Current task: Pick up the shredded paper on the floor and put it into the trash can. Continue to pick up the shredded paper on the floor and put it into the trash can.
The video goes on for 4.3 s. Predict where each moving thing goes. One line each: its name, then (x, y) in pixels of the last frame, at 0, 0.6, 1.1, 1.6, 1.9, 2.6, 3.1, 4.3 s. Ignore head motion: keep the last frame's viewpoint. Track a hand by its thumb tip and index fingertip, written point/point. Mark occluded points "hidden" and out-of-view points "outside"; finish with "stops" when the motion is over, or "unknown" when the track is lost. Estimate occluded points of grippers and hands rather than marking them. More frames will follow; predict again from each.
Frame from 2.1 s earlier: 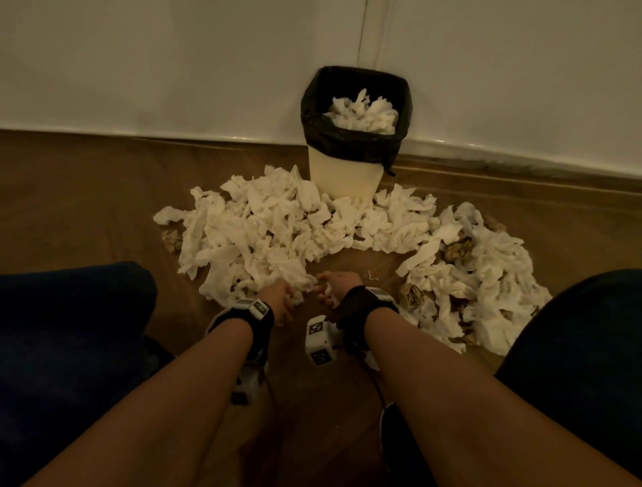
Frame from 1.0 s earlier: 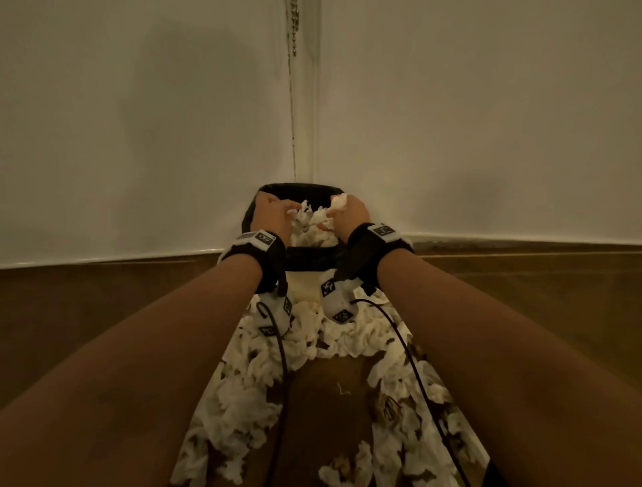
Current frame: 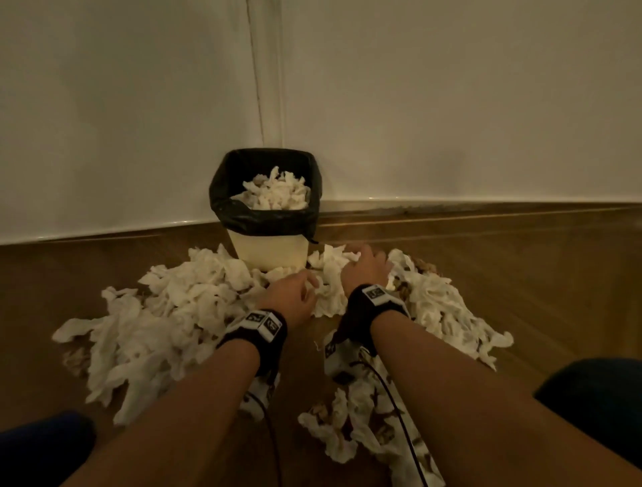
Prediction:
twisted white paper scrap: (313, 424) (327, 414) (338, 406) (335, 394) (333, 361) (312, 340) hidden hidden
crumpled brown and white paper: (363, 351) (364, 338) (364, 348) (356, 359) (359, 353) (380, 344) (393, 310) hidden
left hand: (313, 288)/(317, 285) (345, 454)/(341, 398) (338, 415)/(336, 398) (330, 391)/(332, 379) (327, 362)/(319, 373) (308, 336)/(314, 337) (309, 323)/(314, 325) (205, 93)/(228, 148)
right hand: (354, 263)/(352, 248) (365, 338)/(372, 329) (367, 347)/(373, 334) (348, 372)/(352, 345) (360, 354)/(358, 342) (379, 328)/(376, 326) (401, 289)/(393, 304) (362, 135)/(362, 150)

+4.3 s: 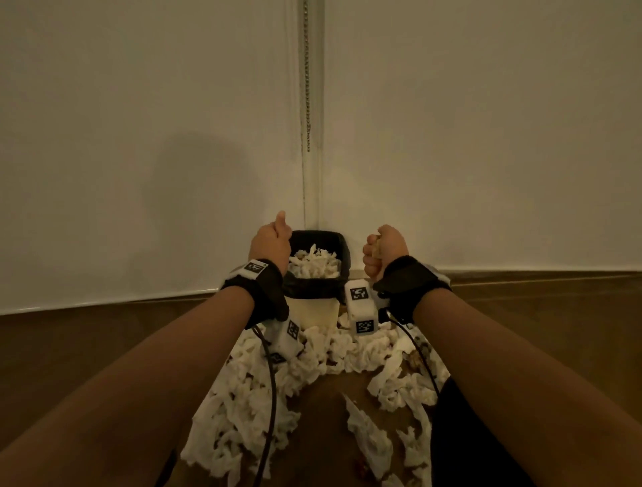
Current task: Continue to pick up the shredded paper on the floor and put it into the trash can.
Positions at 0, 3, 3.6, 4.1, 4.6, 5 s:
small reddish scrap: (362, 469) (362, 469) (342, 456) (336, 391) (342, 385) (346, 381)
left hand: (281, 211)/(291, 241) (325, 381)/(323, 393) (321, 374)/(315, 398) (315, 385)/(318, 385) (316, 383)/(321, 376) (323, 381)/(327, 373)
right hand: (377, 231)/(377, 242) (361, 422)/(366, 415) (346, 476)/(348, 463) (336, 403)/(338, 391) (337, 401)/(337, 397) (343, 393)/(346, 398)

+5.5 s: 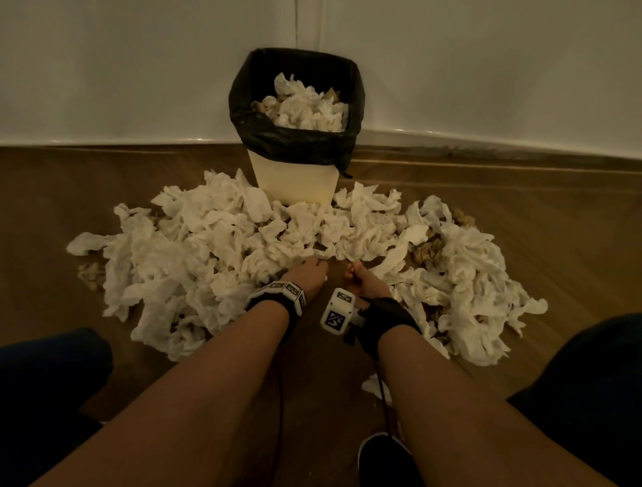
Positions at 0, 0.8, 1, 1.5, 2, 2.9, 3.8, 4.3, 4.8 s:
small white paper piece: (305, 209) (278, 57) (277, 56) hidden hidden hidden hidden hidden hidden
small white tissue wad: hidden hidden hidden hidden hidden hidden hidden (254, 162) (339, 76)
white tissue shred: hidden hidden hidden hidden hidden hidden hidden (194, 197) (210, 126)
left hand: (321, 275)/(318, 268) (275, 59)/(279, 54) (272, 62)/(282, 48) (267, 46)/(265, 29) (169, 202)/(179, 192) (167, 255)/(168, 234) (209, 223)/(206, 197) (184, 215)/(196, 203) (208, 130)/(201, 118)
right hand: (354, 262)/(351, 267) (345, 68)/(339, 71) (342, 74)/(335, 76) (340, 81)/(350, 90) (247, 138)/(250, 147) (236, 220)/(230, 225) (264, 186)/(245, 210) (240, 166)/(236, 158) (326, 68)/(324, 63)

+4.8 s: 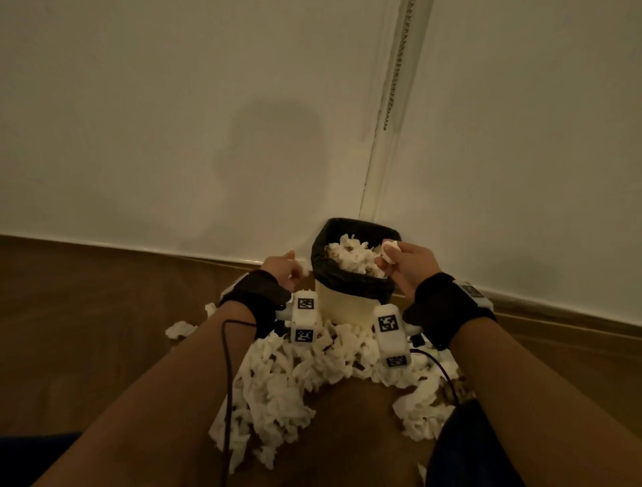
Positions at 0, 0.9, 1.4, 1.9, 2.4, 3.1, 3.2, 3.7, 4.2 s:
small white tissue wad: (390, 251) (372, 265) hidden hidden hidden hidden hidden hidden hidden
white tissue shred: (302, 266) (356, 257) hidden hidden hidden hidden hidden hidden hidden
crumpled white tissue bunch: hidden hidden hidden hidden (326, 346) (325, 350) (334, 337) (355, 274) (401, 251)
white tissue strip: hidden hidden hidden hidden hidden (289, 321) (290, 317) (306, 290) (326, 253)
left hand: (302, 270)/(296, 260) (350, 254)/(355, 255) (324, 258)/(330, 252) (318, 386)/(317, 362) (299, 338)/(302, 323) (284, 335)/(286, 314) (288, 332)/(287, 310) (298, 288)/(313, 288) (313, 251)/(319, 258)
right hand: (383, 247)/(381, 243) (364, 278)/(362, 281) (362, 252)/(360, 253) (332, 301)/(335, 313) (327, 343)/(332, 342) (333, 347)/(332, 352) (336, 335)/(335, 331) (356, 269)/(361, 266) (404, 253)/(395, 251)

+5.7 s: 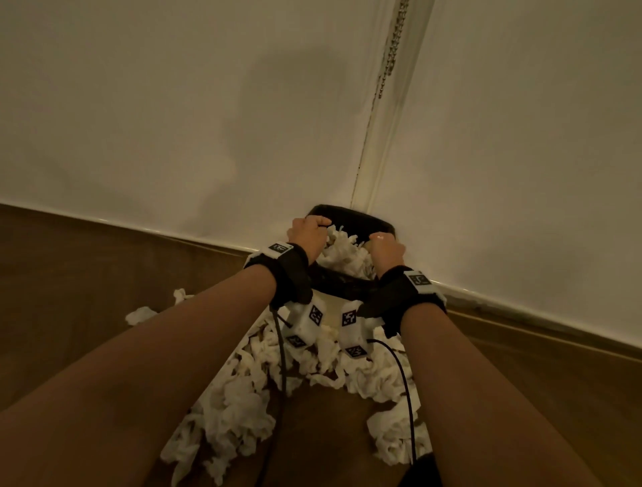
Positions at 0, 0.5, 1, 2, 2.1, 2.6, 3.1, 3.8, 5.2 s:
white tissue shred: hidden hidden hidden hidden hidden (251, 345) (246, 346) (252, 304) (332, 249)
white tissue scrap: hidden hidden hidden hidden (293, 358) (299, 365) (298, 368) (323, 323) (342, 251)
left hand: (315, 229)/(327, 223) (330, 208)/(313, 196) (245, 277)/(260, 287) (258, 368)/(268, 350) (248, 358)/(261, 346) (237, 356)/(255, 332) (255, 355)/(251, 333) (254, 307)/(268, 304) (328, 265)/(326, 263)
right hand: (380, 242)/(377, 239) (372, 239)/(407, 202) (303, 260)/(288, 264) (288, 371)/(290, 368) (280, 382)/(278, 370) (296, 387)/(296, 389) (291, 368)/(293, 370) (321, 306)/(327, 314) (337, 258)/(342, 264)

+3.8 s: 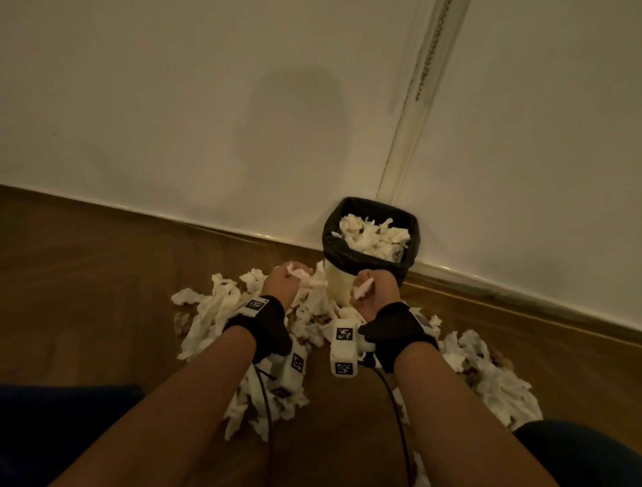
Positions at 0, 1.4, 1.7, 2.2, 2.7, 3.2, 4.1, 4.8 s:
white tissue shred: (298, 272) (364, 228) hidden hidden hidden hidden hidden hidden
white tissue scrap: (362, 288) (374, 230) hidden hidden hidden hidden hidden hidden
small white tissue ball: hidden hidden hidden hidden hidden (354, 318) (339, 322) (341, 313)
left hand: (300, 275)/(313, 272) (361, 242)/(358, 241) (363, 241)/(355, 245) (333, 228)/(340, 232) (326, 304)/(330, 303) (328, 322)/(326, 305) (316, 308)/(319, 292) (306, 276)/(301, 270)
right hand: (359, 275)/(367, 280) (370, 236)/(374, 242) (375, 239)/(373, 245) (376, 221)/(374, 228) (353, 302)/(351, 311) (365, 319)/(363, 325) (338, 328)/(339, 322) (345, 307)/(341, 303)

